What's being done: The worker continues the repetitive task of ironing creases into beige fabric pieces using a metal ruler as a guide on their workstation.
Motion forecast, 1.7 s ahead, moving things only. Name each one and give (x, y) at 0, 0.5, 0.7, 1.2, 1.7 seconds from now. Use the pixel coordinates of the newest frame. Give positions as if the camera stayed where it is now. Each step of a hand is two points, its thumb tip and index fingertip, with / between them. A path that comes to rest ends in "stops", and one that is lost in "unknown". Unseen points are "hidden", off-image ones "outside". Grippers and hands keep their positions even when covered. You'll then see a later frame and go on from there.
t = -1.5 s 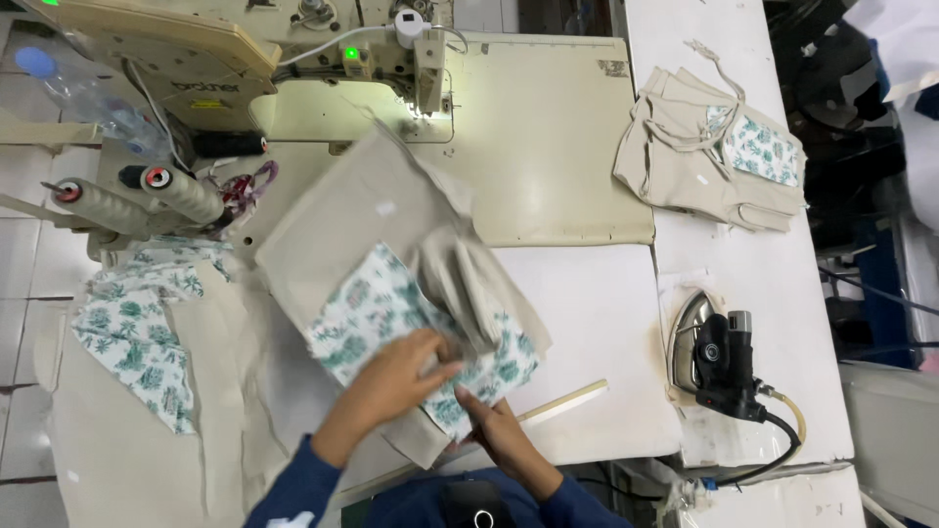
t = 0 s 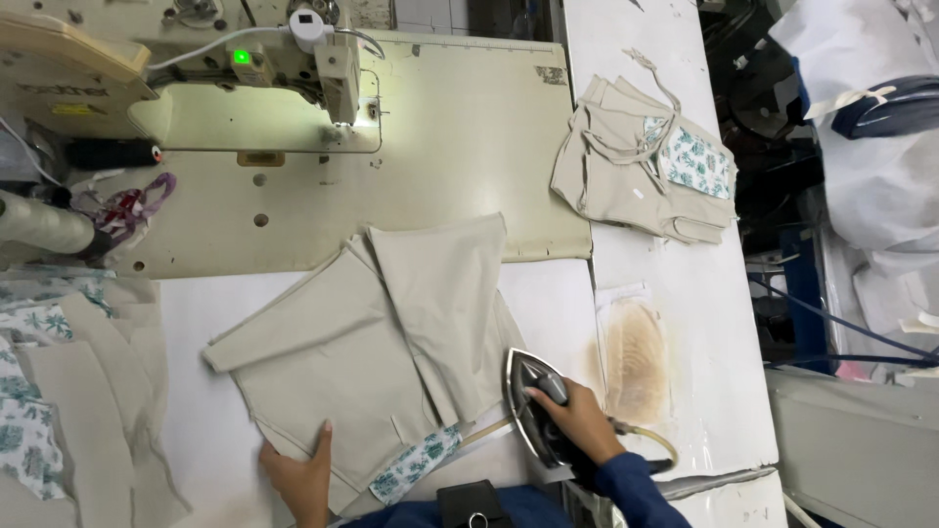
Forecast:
beige fabric piece with floral pocket lining: (374, 352) (375, 345) (374, 348) (377, 343) (411, 349)
black steam iron: (543, 414) (515, 332) (565, 388) (652, 386) (652, 386)
left hand: (329, 434)/(275, 444) (358, 433)/(313, 428) (337, 440)/(287, 427) (413, 394)/(372, 350) (296, 414)/(295, 400)
right hand: (531, 395)/(544, 401) (495, 312)/(514, 328) (548, 382)/(557, 376) (574, 397)/(596, 377) (449, 421)/(458, 407)

